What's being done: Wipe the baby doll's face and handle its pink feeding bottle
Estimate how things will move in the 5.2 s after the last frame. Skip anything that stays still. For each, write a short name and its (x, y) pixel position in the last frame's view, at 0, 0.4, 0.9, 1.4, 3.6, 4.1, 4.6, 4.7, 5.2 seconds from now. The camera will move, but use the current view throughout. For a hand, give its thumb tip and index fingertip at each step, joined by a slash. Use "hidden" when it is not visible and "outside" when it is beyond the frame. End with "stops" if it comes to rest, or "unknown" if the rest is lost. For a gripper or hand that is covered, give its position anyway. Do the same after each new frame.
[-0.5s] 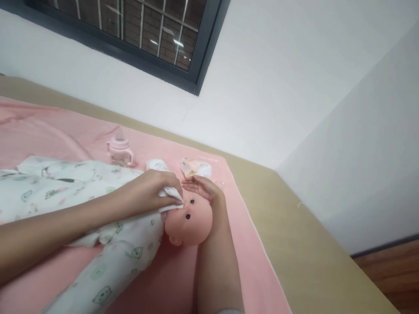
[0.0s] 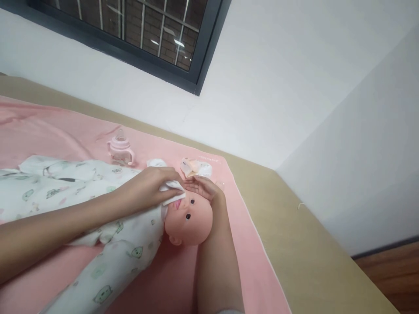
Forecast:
white tissue: (174, 192) (165, 179) (169, 183) (200, 149) (192, 161) (192, 161) (192, 161) (192, 161) hidden
pink feeding bottle: (120, 148) (120, 148) (120, 148) (120, 148) (118, 148) (124, 146) (137, 143) (141, 142) (137, 139)
clear bottle cap: (220, 185) hidden hidden hidden (221, 178) (227, 176) (207, 133) (190, 130) (160, 136)
left hand: (184, 190)/(183, 191) (173, 177)/(176, 167) (177, 170)/(173, 172) (153, 136)/(149, 141) (128, 158)/(124, 148) unknown
right hand: (192, 177)/(187, 180) (194, 171)/(188, 176) (185, 173)/(182, 185) (205, 158)/(201, 156) (218, 181)/(220, 175) (220, 179)/(229, 170) (196, 136)/(210, 120) (178, 135)/(193, 114) (141, 152)/(157, 114)

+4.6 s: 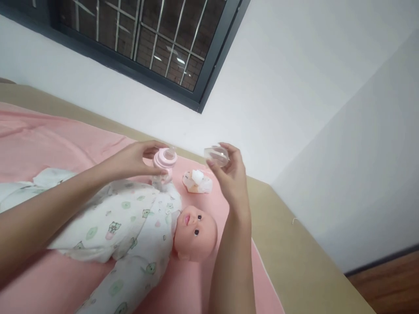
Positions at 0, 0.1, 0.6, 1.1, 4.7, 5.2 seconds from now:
pink feeding bottle: (164, 167) (169, 168) (170, 167) (175, 170) (224, 191) (224, 191)
clear bottle cap: (217, 155) (204, 154) (179, 158) (184, 159) (232, 181) (232, 181)
right hand: (210, 159)/(220, 145) (196, 159)/(208, 140) (163, 172)/(177, 139) (163, 175)/(193, 135) (228, 209)/(224, 204) (228, 208)/(224, 202)

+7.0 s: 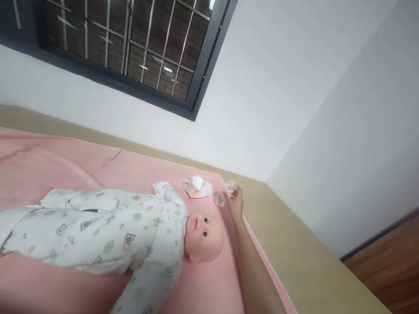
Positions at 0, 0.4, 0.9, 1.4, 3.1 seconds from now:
pink feeding bottle: (224, 194) (227, 188) (187, 191) (164, 200) (124, 174)
clear bottle cap: (232, 187) (235, 182) (204, 177) (190, 189) (220, 203)
right hand: (225, 192)/(234, 185) (226, 186)/(237, 178) (188, 193)/(201, 174) (168, 211)/(186, 181) (216, 201)/(228, 196)

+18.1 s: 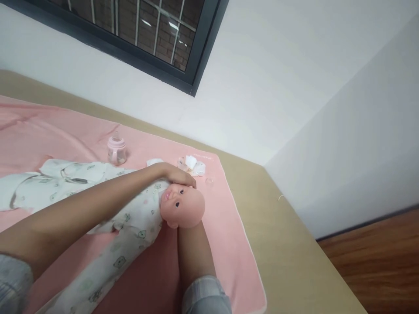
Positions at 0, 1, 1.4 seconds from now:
baby doll in white pajamas: (108, 199) (116, 202) (117, 194)

